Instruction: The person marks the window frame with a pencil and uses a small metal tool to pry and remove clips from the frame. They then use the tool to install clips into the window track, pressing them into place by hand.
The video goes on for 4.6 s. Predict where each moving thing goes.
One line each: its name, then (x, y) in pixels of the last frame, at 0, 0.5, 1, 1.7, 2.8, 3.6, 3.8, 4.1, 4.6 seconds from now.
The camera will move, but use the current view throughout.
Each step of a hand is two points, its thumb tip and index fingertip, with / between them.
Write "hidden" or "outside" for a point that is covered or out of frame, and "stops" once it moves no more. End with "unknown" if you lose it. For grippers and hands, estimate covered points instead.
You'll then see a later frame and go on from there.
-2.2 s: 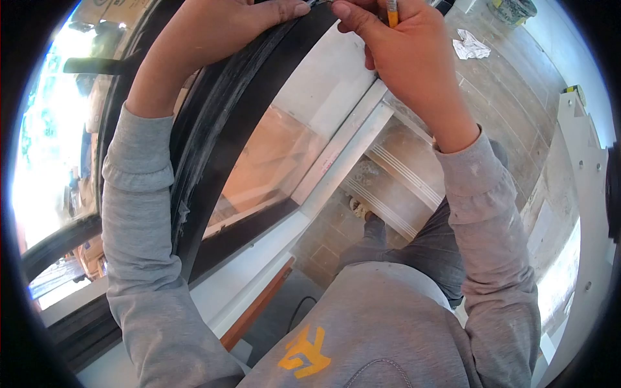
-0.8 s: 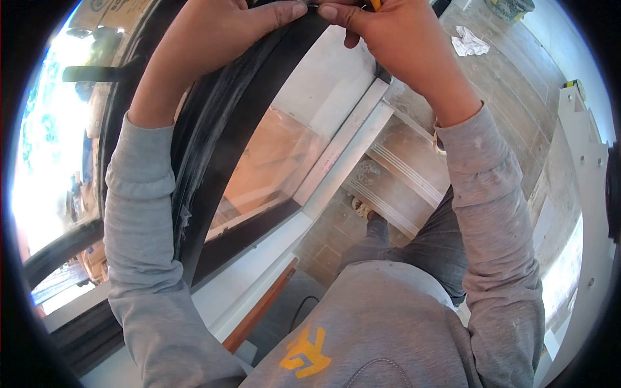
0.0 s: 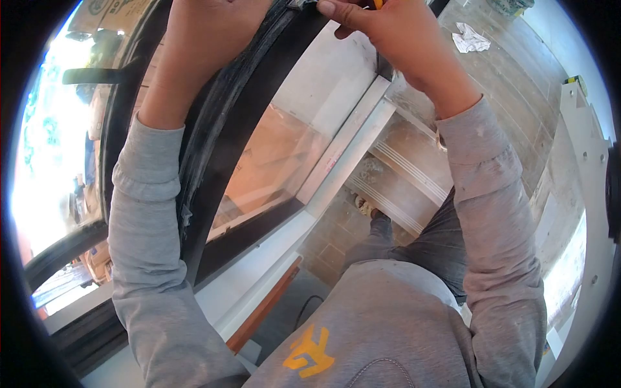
yellow pencil: (377, 4) (372, 3) hidden hidden (360, 23) hidden hidden hidden hidden
small metal hex key: hidden hidden hidden hidden (321, 52) (302, 44) (267, 31) hidden hidden
right hand: (318, 4)/(333, 18) (313, 8)/(330, 25) outside/(343, 13) (321, 6)/(350, 23) (318, 32)/(332, 53) (280, 76)/(308, 63) (228, 40)/(253, 30) outside outside

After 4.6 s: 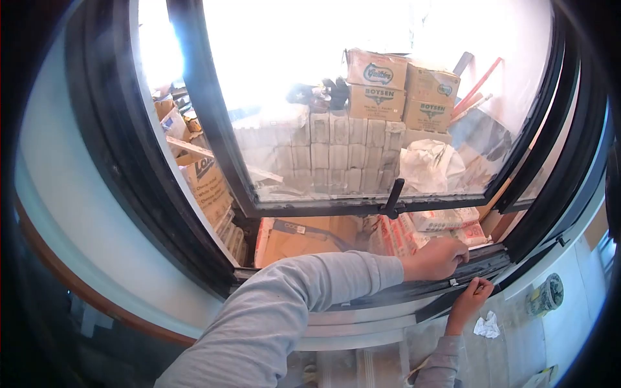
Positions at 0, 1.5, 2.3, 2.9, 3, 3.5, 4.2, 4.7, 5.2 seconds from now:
small metal hex key: hidden hidden hidden (452, 288) (451, 288) (448, 293) hidden hidden (462, 279)
left hand: (456, 260)/(462, 259) (454, 247)/(460, 246) (451, 251)/(458, 248) (448, 250)/(460, 248) stops
right hand: (477, 278)/(476, 281) (419, 300)/(436, 300) (474, 256)/(474, 267) (464, 288)/(457, 290) (461, 291)/(455, 293) (444, 302)/(442, 312) (427, 293)/(439, 297) (453, 267)/(460, 278) (478, 263)/(468, 278)

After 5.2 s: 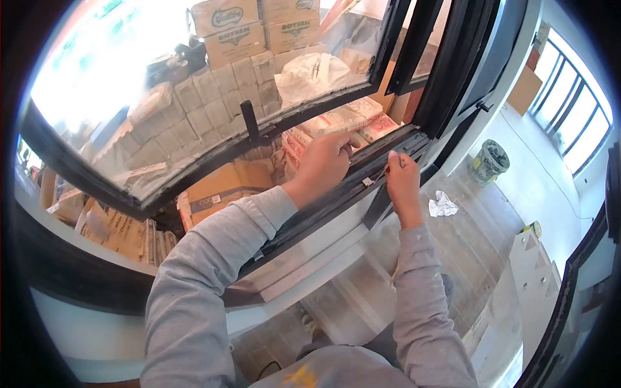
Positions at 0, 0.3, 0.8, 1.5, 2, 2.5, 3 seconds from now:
yellow pencil: hidden hidden hidden (354, 229) (367, 214) (421, 321) (435, 323)
small metal hex key: (379, 175) (381, 174) (380, 178) (374, 189) (385, 189) (426, 285) hidden
black-framed glass window sash: (209, 66) (209, 66) (209, 66) (209, 66) (209, 66) (198, 86) (230, 123)
left hand: (339, 151)/(352, 146) (340, 149)/(354, 143) (341, 149)/(354, 144) (350, 148)/(357, 146) (267, 106)/(280, 83) (259, 110)/(267, 125) (291, 149)/(306, 177)
right hand: (389, 152)/(386, 172) (392, 151)/(388, 169) (395, 164)/(387, 177) (376, 195)/(375, 199) (385, 185)/(387, 188) (430, 284)/(432, 296) (453, 292)/(452, 302)

